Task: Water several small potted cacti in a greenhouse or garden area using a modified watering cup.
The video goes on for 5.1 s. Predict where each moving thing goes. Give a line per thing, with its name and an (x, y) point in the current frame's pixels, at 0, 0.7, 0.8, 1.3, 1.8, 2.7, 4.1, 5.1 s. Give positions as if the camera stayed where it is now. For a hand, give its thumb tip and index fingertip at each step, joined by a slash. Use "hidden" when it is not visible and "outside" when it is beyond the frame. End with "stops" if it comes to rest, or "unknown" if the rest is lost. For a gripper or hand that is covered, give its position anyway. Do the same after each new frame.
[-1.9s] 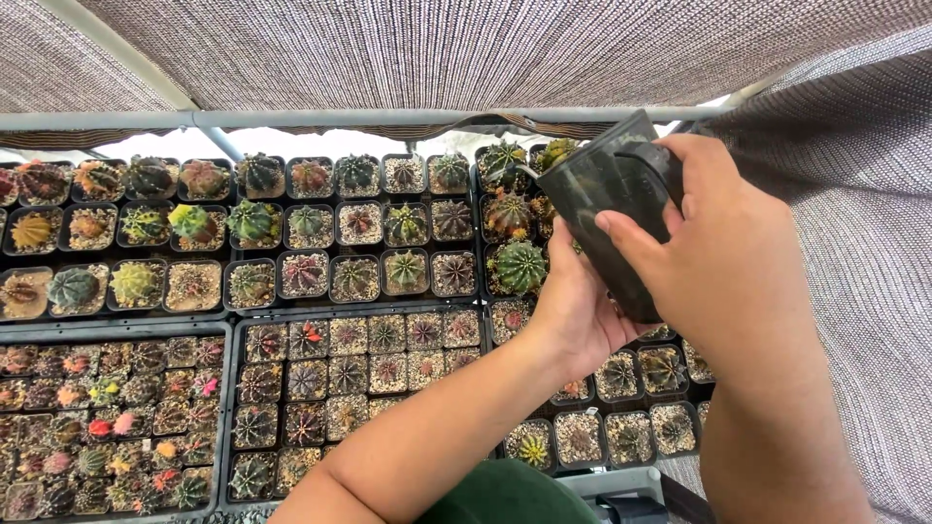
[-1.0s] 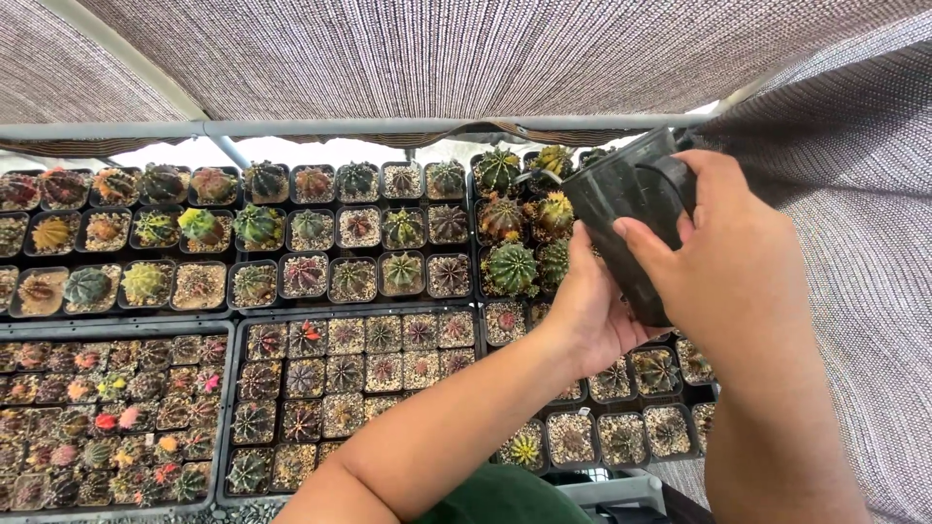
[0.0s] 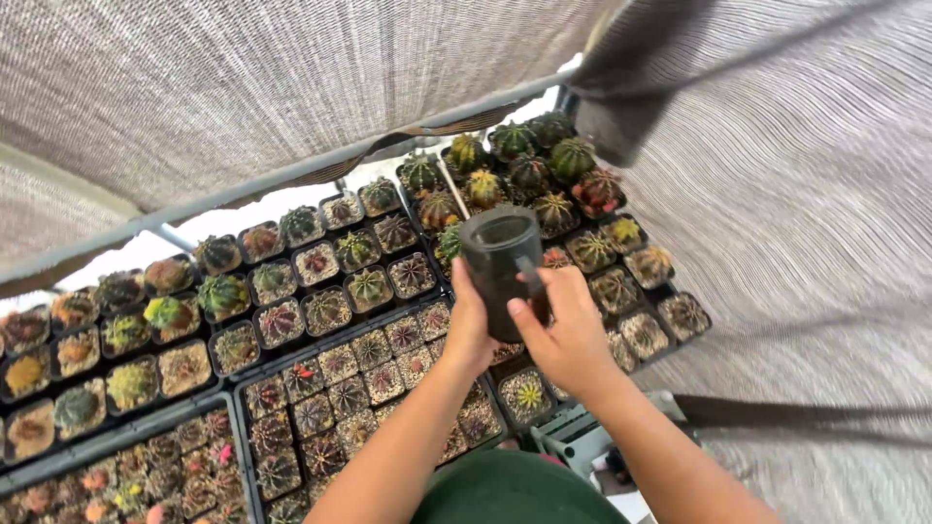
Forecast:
dark watering cup with long spout: (505, 271) (463, 354) (470, 380) (523, 410) outside outside hidden hidden
left hand: (456, 263)/(508, 256) (406, 320)/(459, 321) (412, 331)/(464, 341) (460, 398)/(474, 404) outside outside unknown
right hand: (518, 306)/(530, 276) (495, 415)/(517, 321) (496, 446)/(511, 322) (548, 468)/(524, 362) outside/(322, 516) outside outside unknown

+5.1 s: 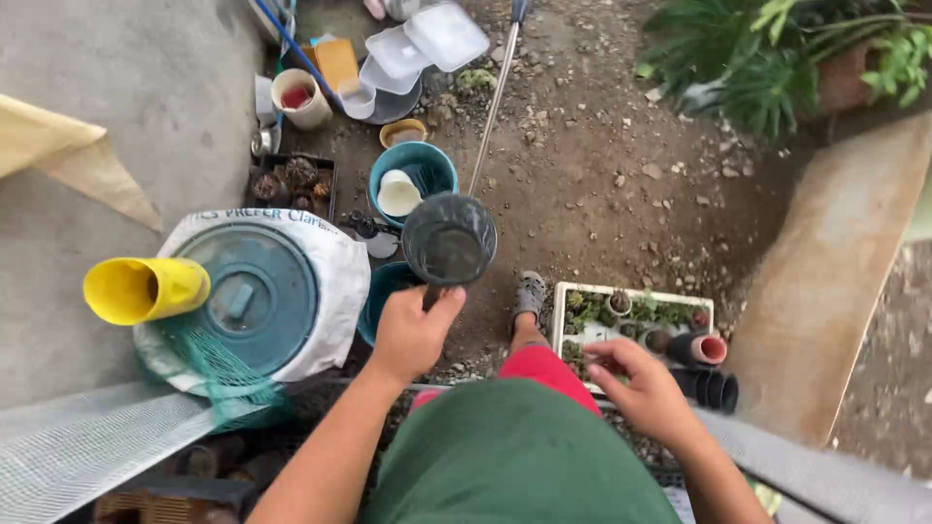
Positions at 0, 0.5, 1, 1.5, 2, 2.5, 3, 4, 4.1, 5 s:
dark watering cup with long spout: (449, 240) (438, 13) outside (348, 48) (395, 168) (393, 172) (395, 166) (354, 109) (355, 98) (352, 51)
white plastic water dipper: (398, 192) (398, 192) (398, 192) (398, 192) (398, 192) (394, 177) (412, 188) outside outside outside
left hand: (457, 289)/(451, 307) (469, 53)/(473, 78) outside/(381, 2) (382, 32)/(383, 36) (416, 152)/(417, 152) (413, 158)/(409, 158) (414, 153)/(410, 153) (379, 96)/(395, 109) (380, 84)/(395, 98) (380, 41)/(393, 56)
right hand: (592, 367)/(585, 346) (590, 71)/(578, 63) (510, 39)/(505, 46) (481, 100)/(483, 100) (429, 184)/(432, 179) (418, 180)/(423, 176) (429, 177)/(427, 180) outside outside outside

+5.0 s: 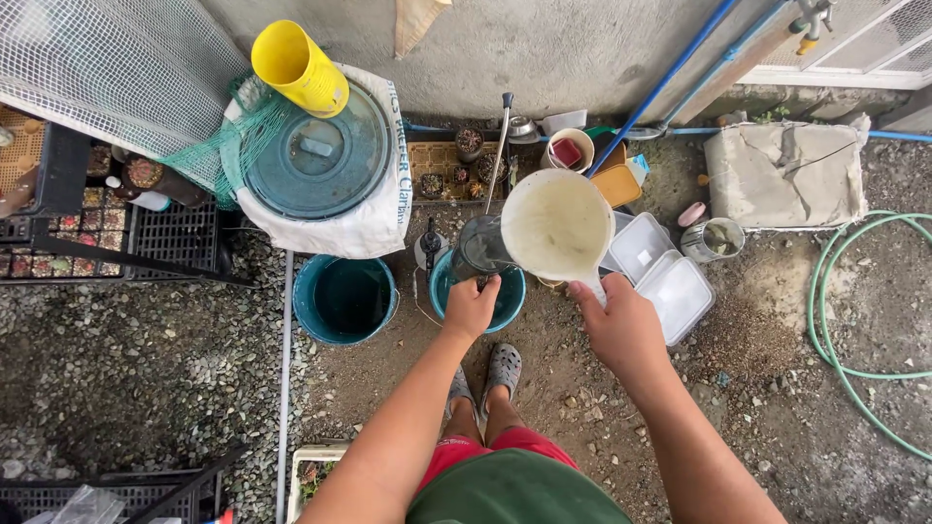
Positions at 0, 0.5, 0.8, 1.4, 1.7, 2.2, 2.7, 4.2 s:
dark watering cup with long spout: (485, 247) (487, 248) (486, 249) (488, 249) (488, 252) (484, 252) (457, 253) outside
white plastic water dipper: (556, 224) (555, 228) (559, 224) (561, 215) (556, 209) (540, 206) (511, 243) (152, 488)
left hand: (497, 277)/(493, 290) (500, 278)/(496, 291) (498, 279)/(496, 288) (498, 281)/(495, 296) (499, 283)/(494, 299) (498, 280)/(494, 296) (470, 283)/(469, 293) outside
right hand: (574, 286)/(601, 303) (575, 289)/(605, 301) (576, 285)/(611, 295) (574, 283)/(611, 291) (571, 281)/(608, 287) (561, 273)/(587, 281) (527, 290)/(523, 298) (116, 436)/(111, 425)

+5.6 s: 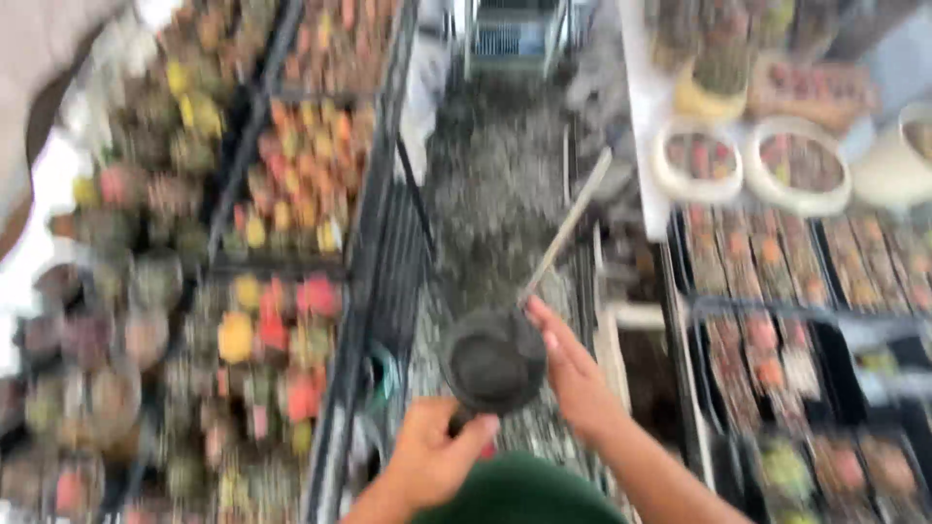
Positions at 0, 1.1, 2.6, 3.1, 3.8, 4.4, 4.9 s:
dark watering cup with long spout: (494, 360) outside outside outside outside stops
left hand: (494, 424)/(477, 440) outside outside outside outside outside outside
right hand: (550, 329)/(529, 300) outside outside outside outside outside outside

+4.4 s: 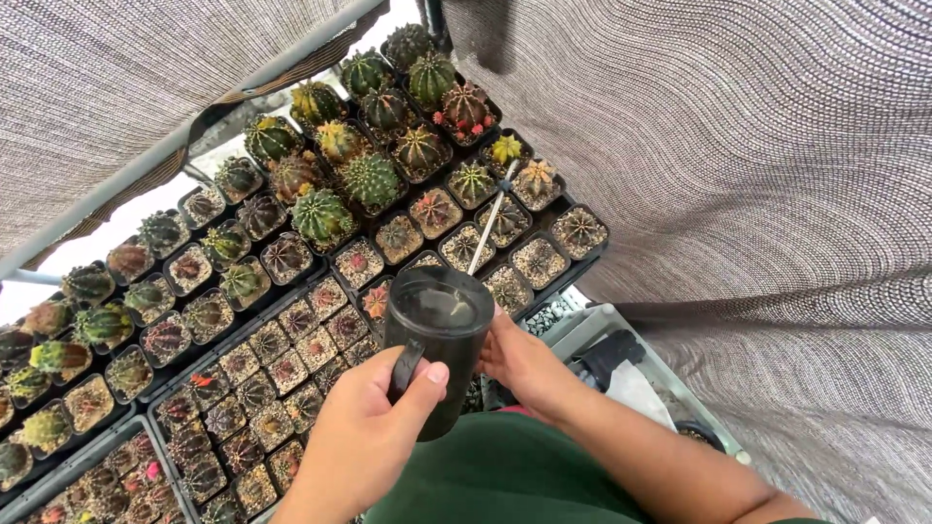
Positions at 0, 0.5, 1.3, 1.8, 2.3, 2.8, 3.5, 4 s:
dark watering cup with long spout: (435, 341) (418, 335) (427, 385) (447, 384) (438, 391) (423, 383) (446, 384) (435, 406)
left hand: (438, 372)/(442, 392) (422, 365)/(428, 380) (422, 436)/(416, 451) (445, 439)/(436, 449) (431, 440)/(426, 453) (420, 433)/(419, 443) (442, 440)/(432, 453) (426, 460)/(414, 463)
right hand: (499, 307)/(452, 320) (480, 296)/(439, 307) (491, 356)/(448, 359) (512, 364)/(466, 364) (503, 365)/(454, 374) (487, 351)/(439, 362) (511, 359)/(460, 367) (505, 386)/(457, 391)

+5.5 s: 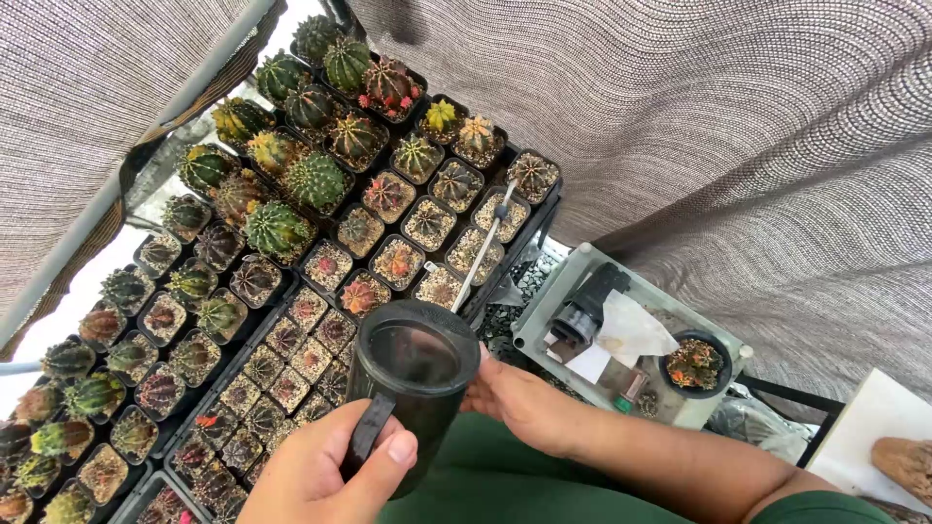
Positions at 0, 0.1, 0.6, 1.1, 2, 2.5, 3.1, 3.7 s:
dark watering cup with long spout: (411, 387) (410, 380) (419, 358) (435, 367) (393, 406) (359, 439) (351, 468) (369, 437)
left hand: (408, 443)/(400, 448) (407, 435)/(398, 439) (413, 413)/(402, 429) (431, 426)/(416, 438) (386, 463)/(376, 465) (352, 496)/(341, 497) outside (357, 500)/(355, 503)
right hand: (482, 350)/(434, 369) (481, 346)/(430, 366) (489, 327)/(434, 345) (509, 339)/(449, 353) (467, 370)/(414, 382) (431, 398)/(381, 411) (426, 431)/(376, 440) (448, 401)/(393, 410)

